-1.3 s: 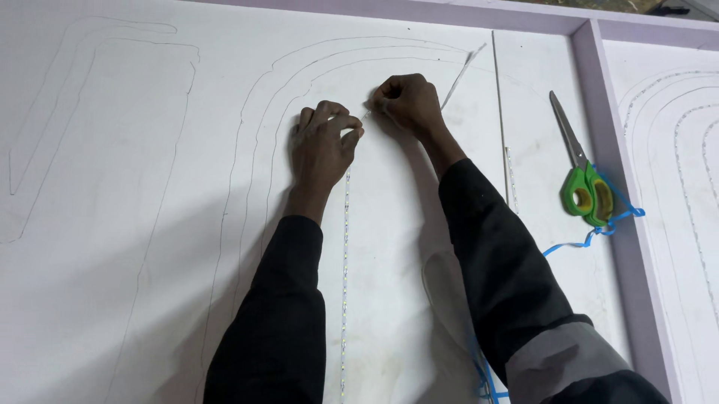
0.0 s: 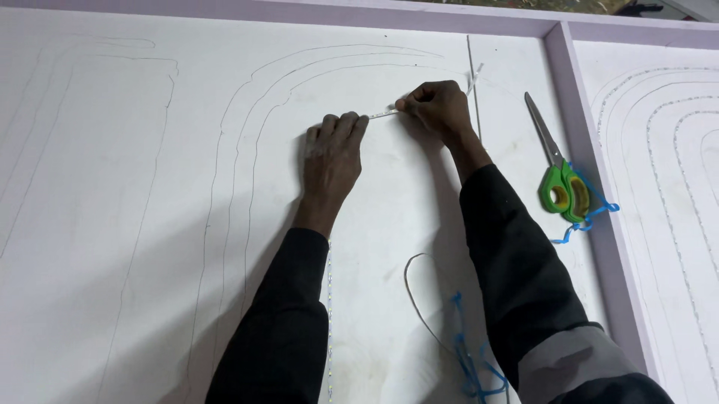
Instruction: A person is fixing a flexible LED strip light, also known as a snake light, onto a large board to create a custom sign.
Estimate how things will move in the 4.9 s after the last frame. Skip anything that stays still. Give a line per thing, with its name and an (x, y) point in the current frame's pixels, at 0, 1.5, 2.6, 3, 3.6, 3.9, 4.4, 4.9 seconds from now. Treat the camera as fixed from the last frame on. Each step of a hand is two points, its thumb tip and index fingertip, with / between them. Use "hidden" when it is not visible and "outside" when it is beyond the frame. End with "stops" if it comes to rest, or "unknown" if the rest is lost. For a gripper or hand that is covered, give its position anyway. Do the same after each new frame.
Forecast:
long flexible LED strip: (371, 117) (414, 113) (430, 119) (424, 112) stops
left hand: (352, 138)/(363, 121) (417, 135)/(406, 112) (455, 148)/(445, 123) (463, 154)/(458, 127) (461, 153)/(469, 131) (462, 154)/(468, 129) (465, 154)/(468, 130) (467, 151)/(473, 132)
right hand: (401, 104)/(405, 104) (469, 113)/(467, 111) (485, 121)/(487, 121) (486, 124)/(490, 126) (493, 131)/(492, 129) (488, 134)/(489, 125) (500, 133)/(505, 128) (494, 146)/(497, 145)

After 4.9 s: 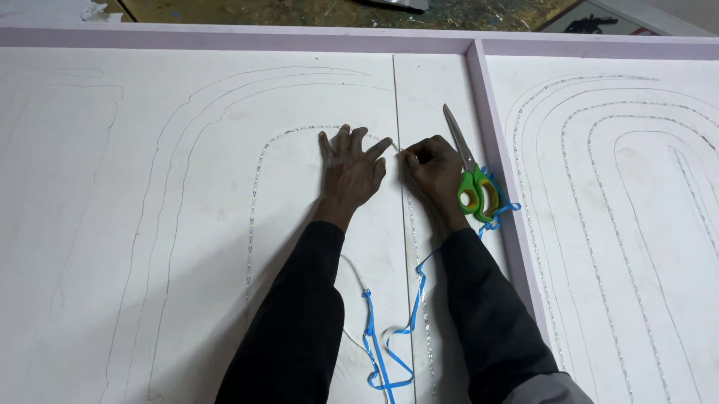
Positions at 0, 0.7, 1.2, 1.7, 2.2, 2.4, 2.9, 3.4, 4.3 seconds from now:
white LED strip with blue backing: (348, 264) (348, 264) (348, 264) (348, 264) (348, 264) (348, 264) (348, 264) (360, 381) (335, 361)
left hand: (381, 160)/(388, 143) (387, 156)/(391, 141) (392, 150)/(390, 142) (394, 148)/(387, 141) (393, 149)/(389, 141) (391, 161)/(391, 144) (403, 259)/(398, 229) (366, 378)/(371, 347) outside
right hand: (406, 155)/(407, 154) (399, 158)/(403, 154) (403, 169)/(400, 165) (398, 175)/(396, 168) (394, 187)/(396, 172) (399, 180)/(399, 175) (428, 207)/(427, 198) (386, 384)/(393, 335) (348, 376)/(331, 363)

